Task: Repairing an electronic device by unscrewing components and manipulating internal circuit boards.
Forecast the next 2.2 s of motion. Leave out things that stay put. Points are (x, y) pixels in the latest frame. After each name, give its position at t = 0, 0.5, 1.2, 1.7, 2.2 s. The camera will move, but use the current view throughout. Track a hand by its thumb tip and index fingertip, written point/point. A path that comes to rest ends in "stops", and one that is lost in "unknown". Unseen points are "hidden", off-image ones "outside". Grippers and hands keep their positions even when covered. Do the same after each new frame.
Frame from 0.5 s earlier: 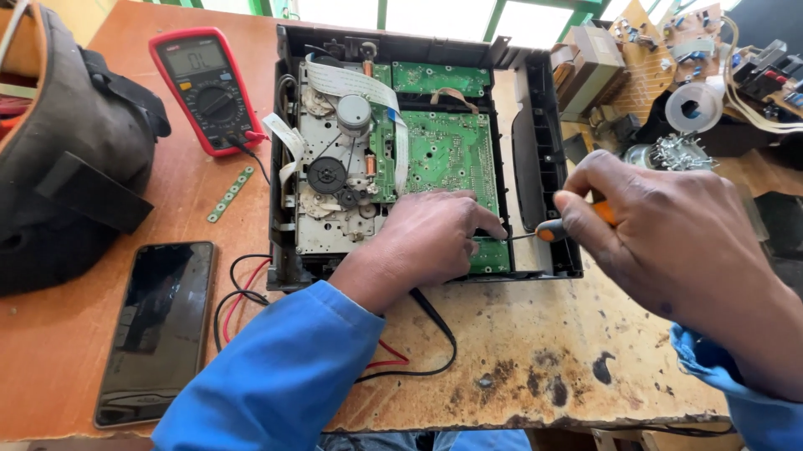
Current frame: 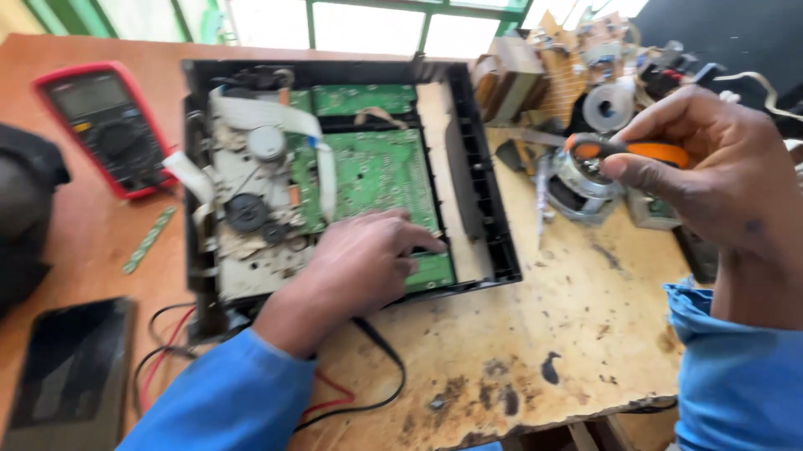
orange and black screwdriver: (607, 149) (658, 132) (641, 126) (607, 138) hidden
left hand: (412, 267)/(441, 247) (416, 257)/(443, 243) (414, 259)/(437, 247) (414, 257)/(439, 242) (361, 243)/(412, 222)
right hand: (604, 165)/(632, 138) (636, 148)/(631, 148) (620, 133)/(611, 135) (587, 139)/(590, 140) unknown

